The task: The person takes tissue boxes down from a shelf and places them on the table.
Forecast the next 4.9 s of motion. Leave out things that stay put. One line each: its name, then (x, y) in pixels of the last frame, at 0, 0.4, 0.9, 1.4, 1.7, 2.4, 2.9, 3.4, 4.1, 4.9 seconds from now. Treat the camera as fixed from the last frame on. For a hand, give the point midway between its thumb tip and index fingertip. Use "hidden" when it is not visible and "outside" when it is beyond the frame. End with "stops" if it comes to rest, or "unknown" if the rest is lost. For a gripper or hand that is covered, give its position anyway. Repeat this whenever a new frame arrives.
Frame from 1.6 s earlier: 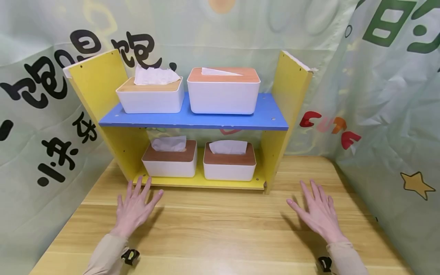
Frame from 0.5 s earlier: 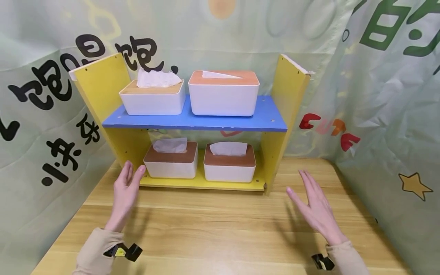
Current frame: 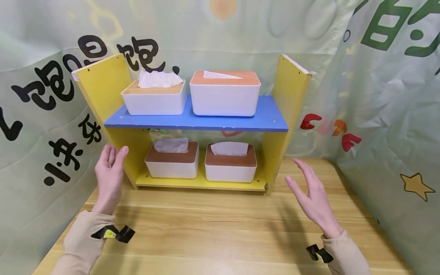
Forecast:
left hand: (116, 144) (106, 132) (104, 118) (107, 113) stops
right hand: (295, 169) (291, 162) (286, 154) (284, 142) (284, 136) (281, 112) (271, 98) (262, 88) (253, 80) (246, 81)

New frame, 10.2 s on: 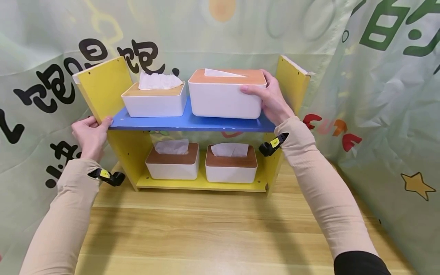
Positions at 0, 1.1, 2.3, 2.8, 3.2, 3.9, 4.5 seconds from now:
large white tissue box with wooden lid: (227, 92) (235, 97) (257, 126) (269, 141) (279, 153) (288, 167) (293, 178)
right hand: (248, 79) (260, 79) (286, 111) (299, 128) (309, 140) (317, 158) (321, 171)

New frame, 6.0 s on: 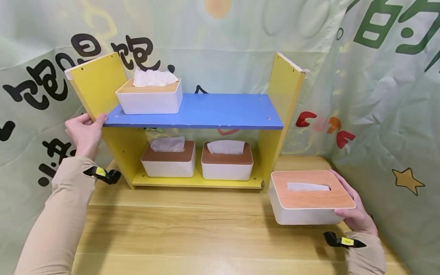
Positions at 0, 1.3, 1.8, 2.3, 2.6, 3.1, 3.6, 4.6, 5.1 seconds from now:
large white tissue box with wooden lid: (310, 197) (307, 188) (305, 186) (303, 181) (302, 179) stops
right hand: (337, 191) (329, 181) (325, 180) (323, 176) (322, 174) (325, 175) (325, 177) (325, 172) (325, 167)

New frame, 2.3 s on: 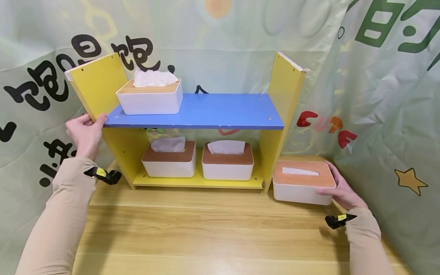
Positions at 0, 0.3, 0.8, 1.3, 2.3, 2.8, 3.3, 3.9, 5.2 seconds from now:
large white tissue box with wooden lid: (304, 181) (303, 179) (303, 179) (302, 178) (302, 178) (301, 177) (300, 175) (300, 172) (299, 171)
right hand: (325, 176) (323, 174) (326, 175) (326, 177) (327, 172) (326, 167) (323, 163) stops

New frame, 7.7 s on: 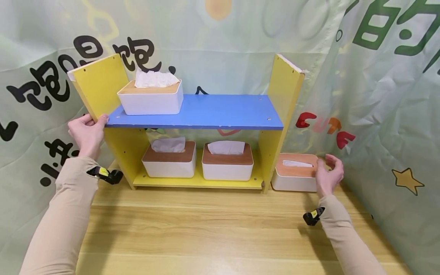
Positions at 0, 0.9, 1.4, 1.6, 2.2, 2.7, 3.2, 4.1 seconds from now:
right hand: (328, 156) (312, 141) (292, 136) (281, 133) (252, 125) (238, 116) (223, 106) (191, 93)

